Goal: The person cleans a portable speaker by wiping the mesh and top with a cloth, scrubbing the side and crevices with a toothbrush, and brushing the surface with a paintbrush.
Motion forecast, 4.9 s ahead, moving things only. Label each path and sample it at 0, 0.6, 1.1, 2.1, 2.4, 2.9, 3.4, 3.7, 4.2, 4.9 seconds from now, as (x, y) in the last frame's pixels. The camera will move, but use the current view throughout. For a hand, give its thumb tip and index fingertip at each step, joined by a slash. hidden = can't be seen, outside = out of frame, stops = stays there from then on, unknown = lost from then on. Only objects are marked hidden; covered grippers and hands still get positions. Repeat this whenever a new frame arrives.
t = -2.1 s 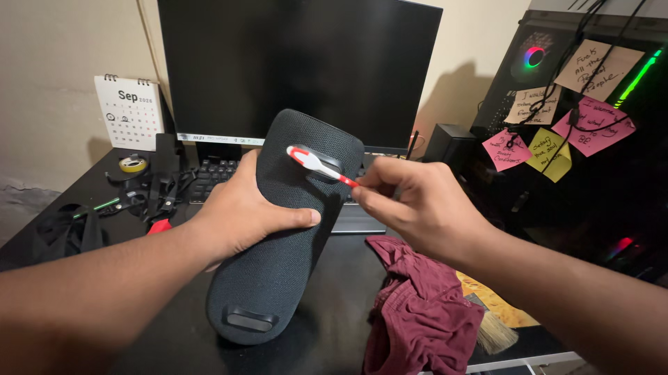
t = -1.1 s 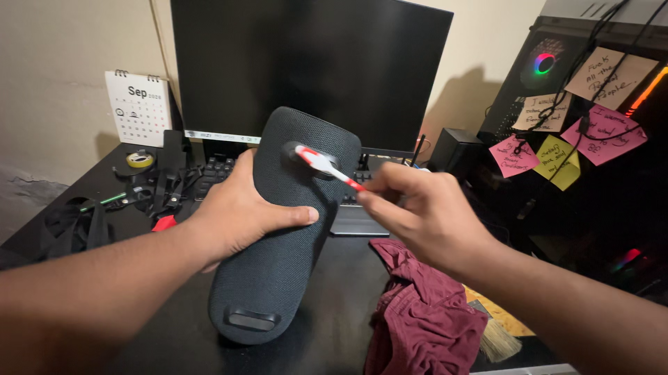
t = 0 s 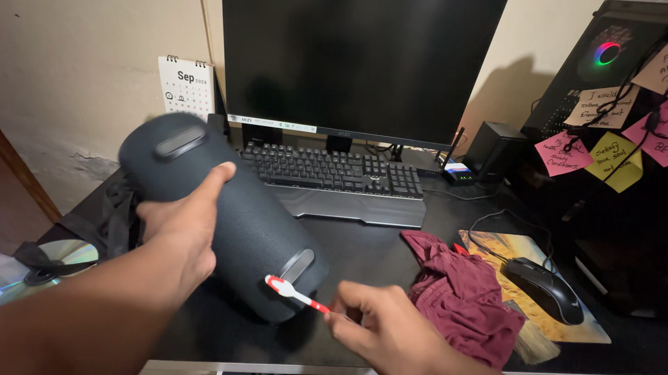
dark gray portable speaker: (228, 219) (224, 242) (230, 244) (192, 201) (197, 196) (247, 190) (269, 183) (281, 193) (287, 218) (276, 259)
red and white toothbrush: (324, 309) (343, 280) (359, 267) (395, 288) (394, 286) (358, 267) stops
left hand: (232, 167)/(156, 208) (220, 183)/(146, 251) (219, 188)/(156, 256) (200, 163)/(132, 168) (220, 173)/(136, 153) (278, 216)/(186, 130) (307, 225)/(215, 136) (199, 211)/(176, 235) (203, 202)/(215, 230) (192, 224)/(181, 231)
right hand: (332, 320)/(344, 322) (351, 297)/(359, 301) (365, 277)/(369, 285) (395, 301)/(403, 291) (387, 299)/(402, 283) (288, 80)/(283, 124) (237, 112)/(288, 127) (276, 127)/(314, 129) (343, 216)/(346, 156) (356, 315)/(348, 223)

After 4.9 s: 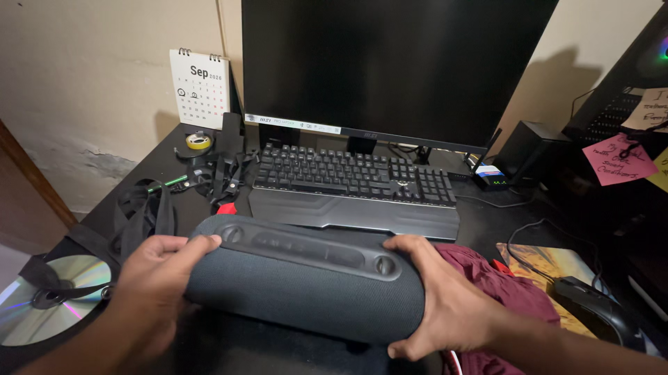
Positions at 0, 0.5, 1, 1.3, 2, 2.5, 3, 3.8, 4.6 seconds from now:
dark gray portable speaker: (305, 281) (311, 286) (303, 286) (306, 285) (299, 271) (277, 263) (287, 267) (326, 268) (329, 277)
maroon cloth: (506, 302) (506, 302) (509, 338) (587, 302) (356, 315) (268, 283) (319, 283) (494, 340) (499, 334)
paintbrush with red-tipped wooden handle: (504, 269) (504, 269) (504, 269) (504, 269) (504, 269) (504, 269) (504, 269) (504, 269) (553, 301)
left hand: (211, 240)/(198, 245) (226, 234)/(183, 217) (347, 273)/(326, 227) (351, 286)/(328, 226) (266, 308)/(275, 210) (269, 313)/(267, 218) (267, 309)/(263, 221) (297, 305)/(270, 217) (296, 320)/(275, 212)
right hand: (399, 350)/(385, 241) (454, 277)/(469, 241) (509, 307)/(509, 294) (564, 243)/(543, 217) (332, 253)/(357, 238) (273, 220)/(290, 225) (347, 241)/(352, 236) (491, 305)/(497, 288) (524, 285)/(537, 298)

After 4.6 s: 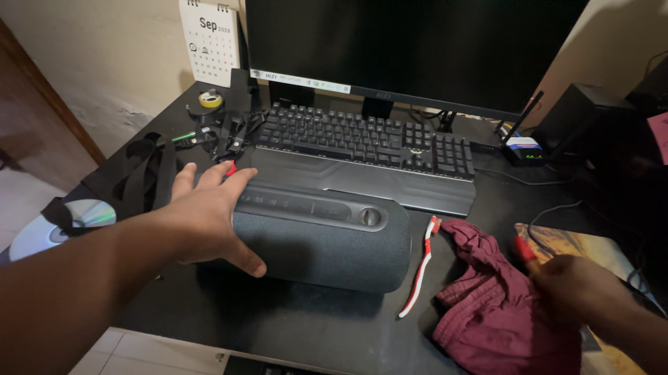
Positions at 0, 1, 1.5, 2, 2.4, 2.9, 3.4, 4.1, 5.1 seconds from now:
dark gray portable speaker: (303, 240) (291, 237) (283, 238) (283, 241) (274, 244) (276, 241) (262, 240) (274, 237) (276, 238)
paintbrush with red-tipped wooden handle: (564, 292) (22, 85) (50, 106) (84, 81) outside (4, 108) outside (60, 86) (69, 89)
left hand: (260, 278)/(253, 169) (238, 279)/(230, 176) (233, 272)/(219, 173) (235, 270)/(219, 173) (228, 265)/(210, 175) (227, 264)/(211, 173) (214, 265)/(212, 188) (225, 263)/(208, 174) (226, 263)/(209, 174)
right hand: (536, 271)/(551, 287) (249, 97)/(287, 74) (367, 133)/(413, 92) (400, 102)/(458, 64) (211, 126)/(263, 79) (368, 120)/(418, 76) (161, 104)/(203, 65) (203, 71)/(251, 34) (166, 67)/(210, 7)

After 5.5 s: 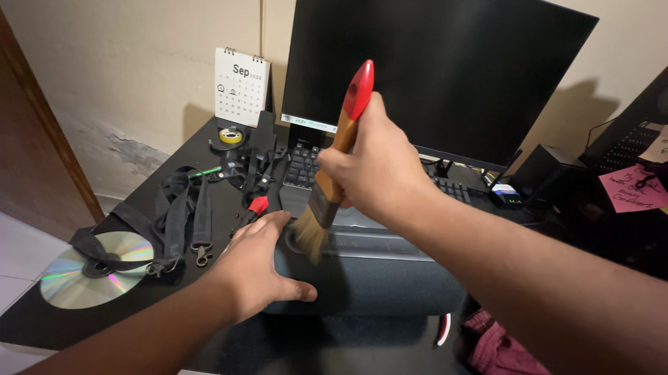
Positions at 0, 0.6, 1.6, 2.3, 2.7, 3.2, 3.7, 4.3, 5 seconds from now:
paintbrush with red-tipped wooden handle: (334, 172) (348, 161) (358, 164) (317, 159) (315, 157) (318, 154) (315, 154) (273, 157) (300, 137)
left hand: (316, 295)/(284, 211) (312, 294)/(282, 208) (311, 296)/(283, 210) (310, 293)/(285, 209) (305, 290)/(277, 207) (301, 241)/(294, 242) (294, 249)/(286, 229) (285, 273)/(262, 216) (289, 269)/(263, 215)
right hand: (322, 156)/(354, 115) (345, 125)/(375, 108) (350, 124)/(373, 118) (298, 200)/(297, 179) (304, 217)/(297, 208) (295, 231)/(295, 221) (297, 227)/(292, 223) (285, 234)/(284, 230) (290, 209)/(294, 210)

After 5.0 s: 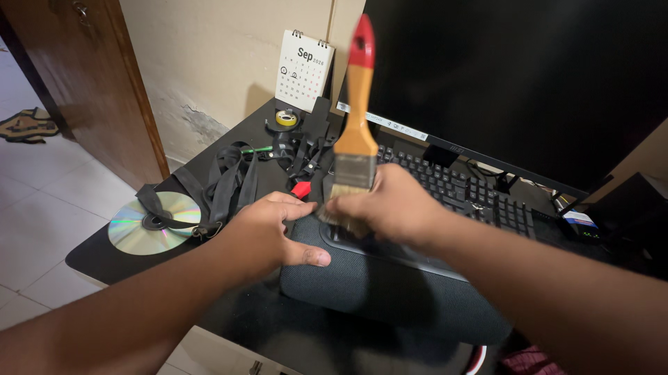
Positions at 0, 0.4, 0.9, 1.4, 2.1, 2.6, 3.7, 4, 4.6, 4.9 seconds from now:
paintbrush with red-tipped wooden handle: (357, 133) (334, 150) (364, 155) (330, 155) (376, 150) (379, 154) (404, 175) (397, 176) (395, 182) (410, 176)
right hand: (336, 206)/(339, 207) (329, 228)/(334, 224) (337, 221)/(345, 229) (323, 228)/(323, 212) (338, 211)/(351, 219) (338, 218)/(347, 223) (346, 212)/(350, 226) (338, 220)/(347, 236) (347, 214)/(355, 224) (351, 212)/(357, 223)

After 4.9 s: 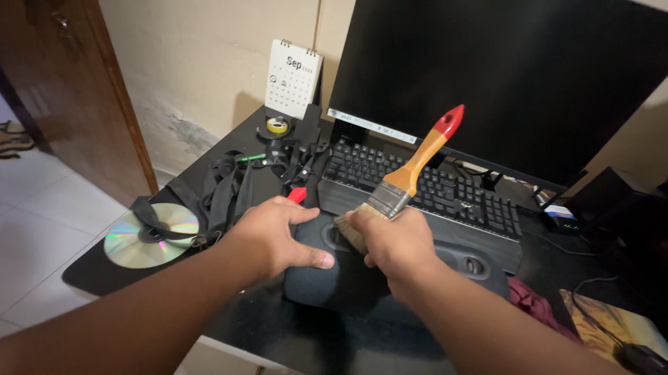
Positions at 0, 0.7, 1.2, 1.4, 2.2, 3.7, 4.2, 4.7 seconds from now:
dark gray portable speaker: (395, 277) (389, 282) (391, 274) (385, 276) (377, 281) stops
paintbrush with red-tipped wooden handle: (405, 177) (384, 184) (361, 162) (343, 161) (372, 153) (321, 172) (327, 161) (330, 170)
right hand: (350, 213)/(356, 224) (341, 226)/(355, 237) (325, 215)/(338, 220) (325, 227)/(333, 243) (339, 211)/(344, 215) (318, 233)/(323, 223) (316, 238)/(321, 230) (312, 215)/(319, 200)

